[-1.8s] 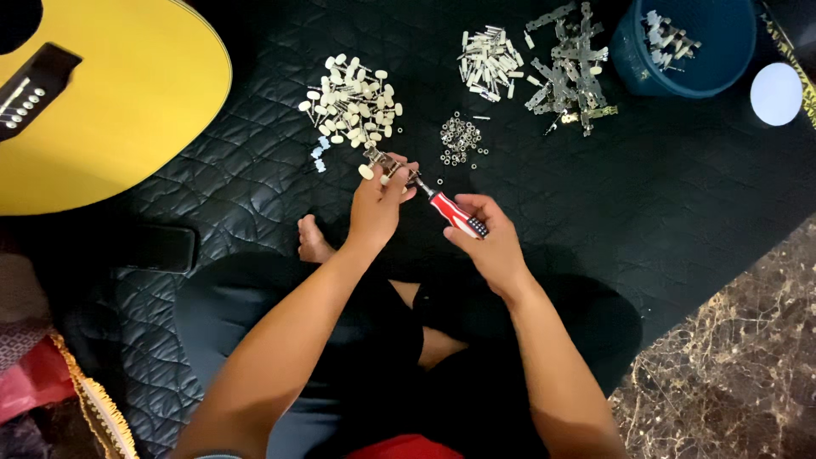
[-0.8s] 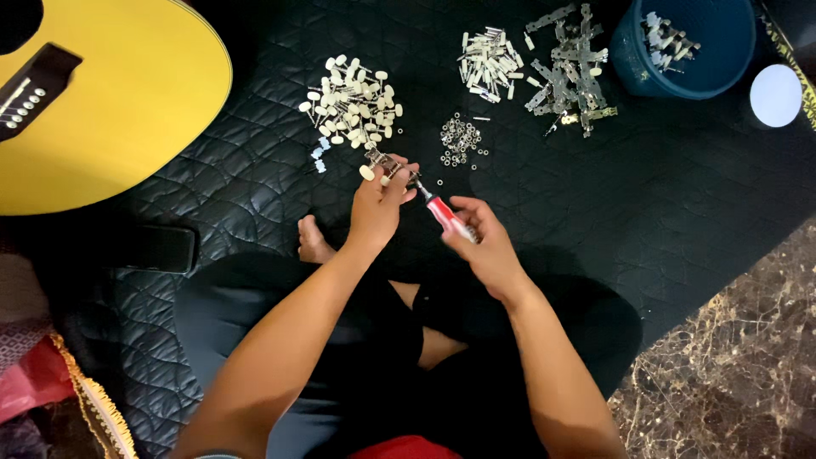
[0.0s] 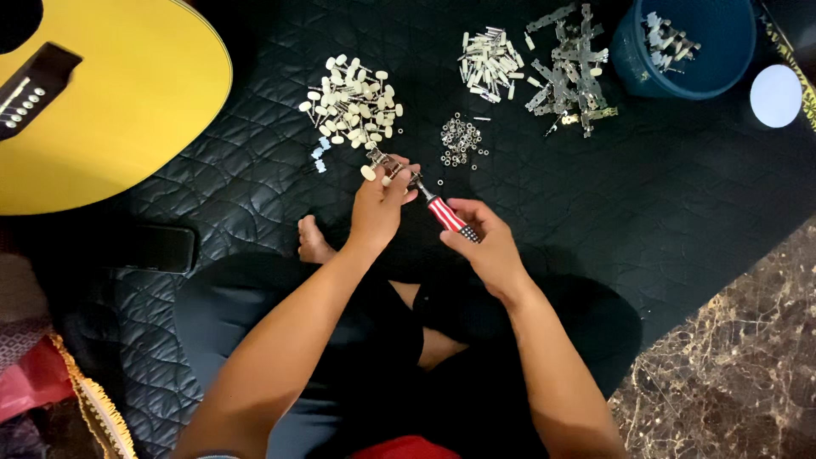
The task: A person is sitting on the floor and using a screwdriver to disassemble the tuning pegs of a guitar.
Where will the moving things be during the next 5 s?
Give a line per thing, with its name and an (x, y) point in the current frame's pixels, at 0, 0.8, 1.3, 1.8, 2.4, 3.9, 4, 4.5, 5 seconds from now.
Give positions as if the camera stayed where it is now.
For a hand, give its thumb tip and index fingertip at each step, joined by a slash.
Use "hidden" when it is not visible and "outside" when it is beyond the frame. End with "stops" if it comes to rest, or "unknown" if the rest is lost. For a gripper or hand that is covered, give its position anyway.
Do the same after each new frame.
flag-patterned screwdriver: (447, 215) (453, 214) (455, 214) (450, 217) (479, 202) (441, 220) (437, 216) (424, 209) (417, 199)
metal tuner plate with cream pegs: (393, 168) (393, 168) (393, 167) (388, 166) (401, 175) (373, 146) (372, 148) (363, 142) (366, 141)
left hand: (403, 171)/(407, 162) (403, 171)/(408, 162) (401, 170)/(406, 162) (414, 182)/(399, 165) (415, 183)/(413, 173) (387, 156)/(383, 144) (387, 156)/(384, 143) (382, 153)/(379, 139) (381, 152)/(377, 139)
right hand: (440, 236)/(451, 200) (449, 234)/(455, 206) (451, 232)/(457, 205) (446, 236)/(452, 207) (461, 215)/(470, 192) (430, 232)/(437, 220) (427, 227)/(435, 216) (422, 220)/(426, 212) (412, 208)/(420, 197)

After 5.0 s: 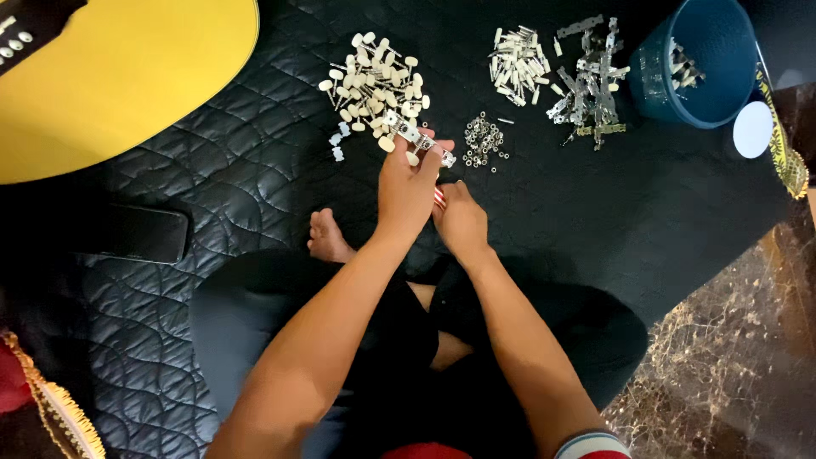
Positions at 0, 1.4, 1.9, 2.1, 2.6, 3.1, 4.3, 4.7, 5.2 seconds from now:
flag-patterned screwdriver: (439, 198) (423, 222) (495, 180) (501, 172) (533, 162) (481, 220) (505, 275) (484, 275) (488, 310)
metal tuner plate with cream pegs: (420, 139) (411, 133) (411, 134) (414, 137) (431, 139) (457, 163) (436, 153) (443, 195) (447, 237)
left hand: (435, 153)/(431, 138) (431, 147)/(427, 129) (429, 146)/(424, 130) (428, 149)/(426, 131) (437, 157)/(442, 133) (479, 183)/(480, 159) (430, 154)/(438, 135) (442, 205)/(451, 184) (454, 252)/(460, 225)
right hand: (433, 206)/(441, 196) (431, 237)/(434, 225) (476, 179)/(482, 180) (484, 163)/(489, 165) (523, 161)/(530, 135) (468, 199)/(466, 201) (508, 270)/(498, 252) (468, 291)/(492, 256) (474, 323)/(493, 291)

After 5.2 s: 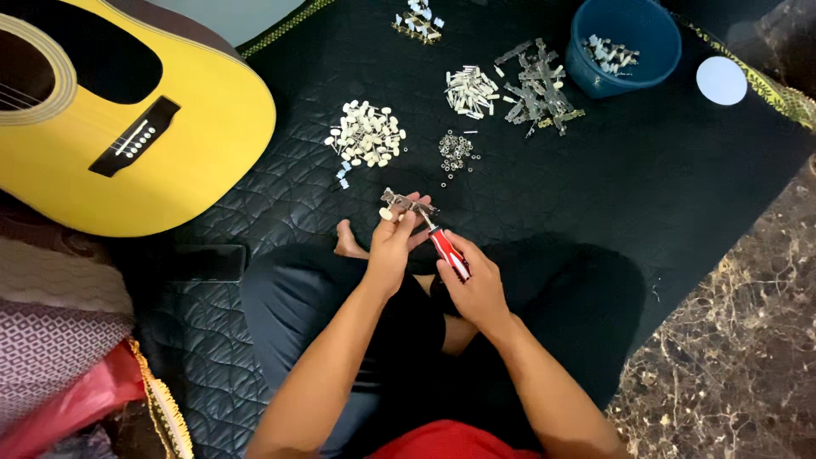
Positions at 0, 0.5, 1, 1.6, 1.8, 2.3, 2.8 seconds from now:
flag-patterned screwdriver: (446, 249) (449, 254) (444, 247) (439, 254) (430, 247) (399, 184) (430, 154)
metal tuner plate with cream pegs: (407, 204) (408, 210) (412, 216) (393, 214) (388, 213) (392, 200) (396, 175)
left hand: (411, 211)/(417, 195) (419, 216)/(425, 198) (417, 225)/(425, 205) (404, 225)/(411, 200) (398, 226)/(399, 200) (402, 217)/(395, 189) (397, 182)/(400, 168)
right hand: (438, 261)/(445, 232) (456, 253)/(446, 235) (449, 265)/(443, 244) (437, 271)/(448, 246) (432, 258)/(437, 238) (412, 186)/(396, 146) (444, 159)/(447, 142)

